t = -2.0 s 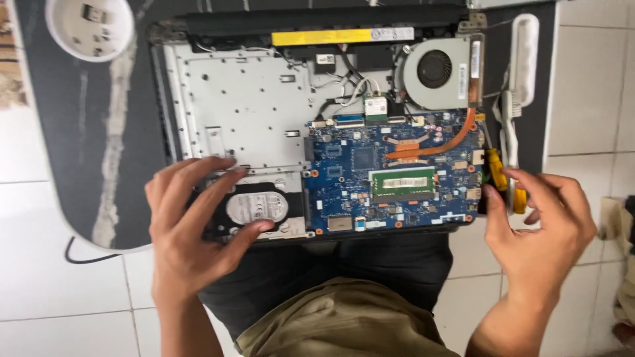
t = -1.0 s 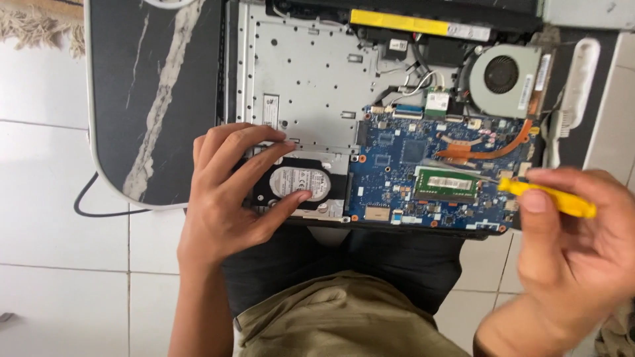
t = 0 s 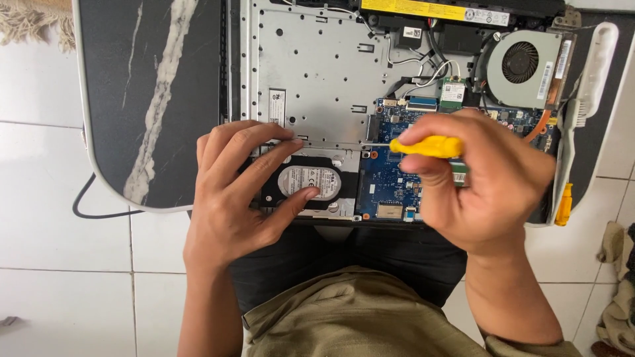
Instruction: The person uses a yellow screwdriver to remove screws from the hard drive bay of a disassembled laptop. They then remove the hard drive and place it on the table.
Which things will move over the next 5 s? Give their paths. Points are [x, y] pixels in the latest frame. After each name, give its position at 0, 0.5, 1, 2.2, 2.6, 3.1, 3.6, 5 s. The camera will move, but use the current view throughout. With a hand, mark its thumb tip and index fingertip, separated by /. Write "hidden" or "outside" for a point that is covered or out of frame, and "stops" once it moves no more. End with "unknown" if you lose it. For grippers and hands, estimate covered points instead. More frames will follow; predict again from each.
yellow screwdriver: [412, 147] [419, 149] [426, 154] [249, 241] [245, 176] [185, 155] [215, 167] [225, 174]
metal tweezers: hidden hidden hidden hidden hidden [540, 183] [596, 158] [414, 159]
left hand: [320, 186]/[301, 146] [323, 190]/[303, 146] [330, 189]/[305, 144] [218, 183]/[190, 168] [218, 117]/[225, 100] [145, 76]/[134, 57] [171, 91]/[171, 84] [206, 93]/[205, 92]
right hand: [407, 157]/[410, 132] [422, 155]/[416, 138] [426, 167]/[420, 142] [538, 182]/[548, 180] [538, 173]/[548, 173] [541, 179]/[546, 180] [568, 205]/[573, 167] [380, 167]/[400, 165]

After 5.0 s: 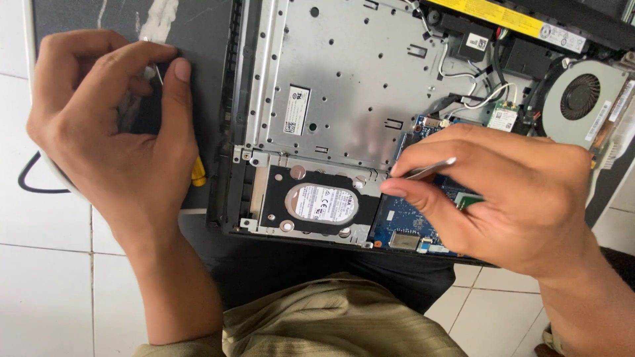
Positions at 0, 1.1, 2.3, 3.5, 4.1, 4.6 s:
metal tweezers: [425, 172] [422, 183] [417, 204] [445, 167] [469, 179] [582, 235]
left hand: [175, 50]/[174, 49] [186, 50]/[180, 50] [188, 52]/[184, 54] [188, 51]/[182, 50] [185, 52]/[180, 51] [288, 191]/[247, 126]
right hand: [385, 176]/[407, 175] [390, 172]/[406, 182] [382, 185]/[404, 186] [402, 156]/[421, 174] [429, 171]/[438, 173] outside/[604, 219]

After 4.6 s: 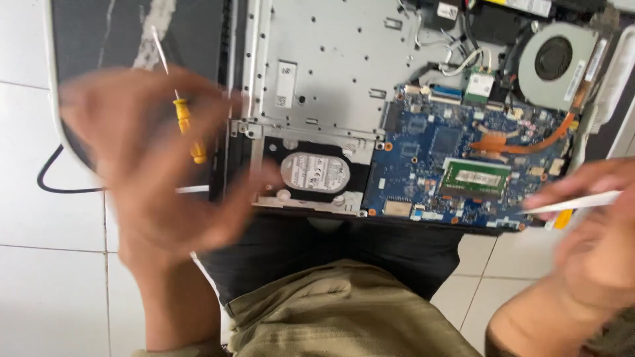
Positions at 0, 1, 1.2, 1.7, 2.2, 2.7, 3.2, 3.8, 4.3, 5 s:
yellow screwdriver: [564, 217] [564, 217] [564, 217] [564, 217] [564, 217] [577, 213] [588, 209] [620, 202] [532, 162] [499, 172]
metal tweezers: [575, 203] [566, 166] hidden hidden hidden hidden hidden hidden hidden hidden
left hand: [278, 161]/[238, 104] [363, 223]/[344, 122] [338, 229]/[298, 113] [314, 215]/[253, 143] [290, 212]/[246, 175] [322, 222]/[278, 158] [326, 212]/[288, 157] [366, 207]/[312, 136] [362, 204]/[309, 130] [369, 203]/[338, 138]
right hand: [626, 187]/[596, 186] [555, 179]/[562, 164] [557, 182]/[559, 159] [572, 182]/[574, 162] [594, 170]/[600, 159] [602, 175]/[611, 169] [587, 187]/[592, 185] [590, 190]/[593, 148] [503, 147]/[509, 134] [445, 174]/[476, 129]

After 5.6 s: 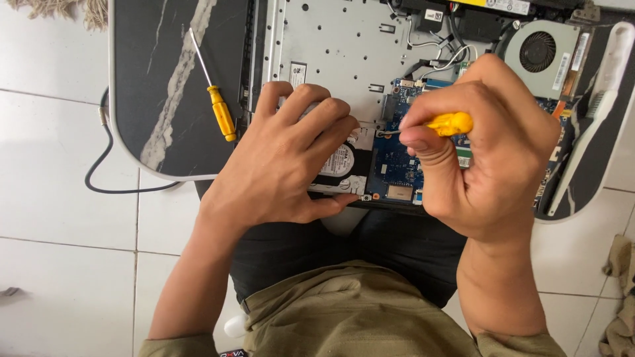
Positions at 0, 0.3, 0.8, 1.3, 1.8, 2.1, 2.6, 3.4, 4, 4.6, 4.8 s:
yellow screwdriver: [437, 125] [429, 134] [434, 141] [429, 151] [433, 144] [439, 139] [409, 132] [431, 202] [414, 205] [414, 209] [416, 210]
left hand: [361, 195]/[349, 123] [360, 191]/[350, 120] [349, 195]/[314, 113] [326, 204]/[268, 123] [303, 214]/[235, 112] [303, 209]/[244, 114] [305, 210]/[245, 115] [315, 194]/[258, 119] stops
right hand: [409, 128]/[412, 118] [436, 101]/[395, 95] [425, 142]/[427, 122] [450, 140]/[440, 150] [469, 135]/[446, 128] [467, 125]/[448, 119] [432, 143]/[435, 117] [425, 207]/[450, 185] [401, 215]/[426, 201] [387, 223]/[427, 205] [390, 223]/[429, 205]

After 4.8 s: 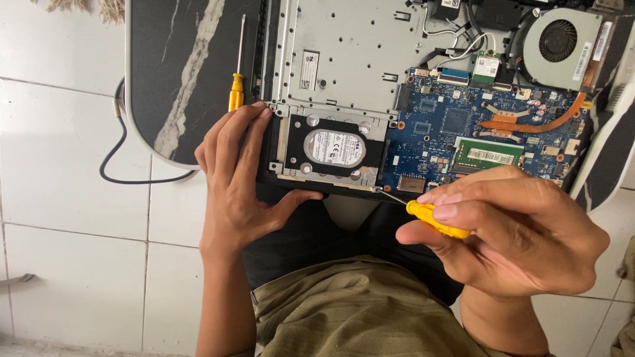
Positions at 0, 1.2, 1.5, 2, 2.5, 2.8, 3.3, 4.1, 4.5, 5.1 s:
yellow screwdriver: [427, 213] [420, 210] [412, 223] [398, 219] [379, 227] [374, 226] [359, 198] [375, 225] [367, 242] [384, 249]
left hand: [324, 189]/[269, 115] [325, 190]/[270, 116] [325, 191]/[270, 118] [323, 197]/[270, 122] [342, 202]/[315, 138] [345, 201]/[317, 130] [331, 191]/[308, 108] [359, 204]/[357, 189] [348, 208]/[359, 203] [358, 198]/[352, 202]
right hand: [401, 226]/[442, 209] [395, 220]/[430, 197] [418, 196]/[408, 211] [377, 226]/[390, 224] [388, 238]/[369, 231] [372, 237]/[356, 238] [391, 217]/[363, 214] [373, 233]/[361, 232] [363, 247]/[347, 251] [376, 253]/[370, 242]

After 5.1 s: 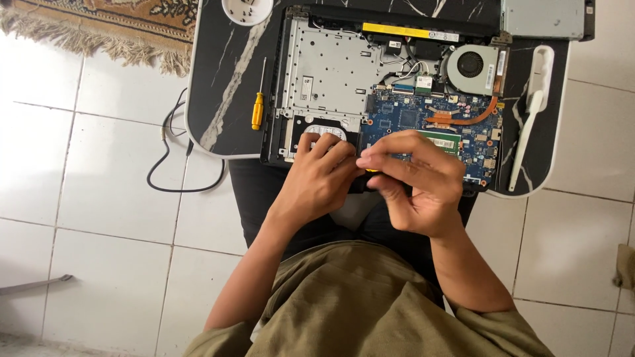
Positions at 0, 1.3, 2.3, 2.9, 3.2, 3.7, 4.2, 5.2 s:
yellow screwdriver: [372, 170] [387, 142] [371, 153] [459, 122] [373, 106] [367, 104] [373, 108] [486, 218]
left hand: [356, 163]/[352, 168] [357, 161]/[356, 162] [352, 164]/[345, 168] [318, 158]/[331, 138] [218, 40]/[222, 43] [208, 25]/[220, 34] [211, 26]/[218, 41] [283, 195]/[240, 157]
right hand: [366, 173]/[362, 166] [368, 152]/[365, 157] [362, 155]/[355, 159] [451, 116]/[439, 107] [347, 122]/[347, 120] [362, 115]/[351, 125] [361, 114]/[354, 123] [427, 227]/[487, 170]

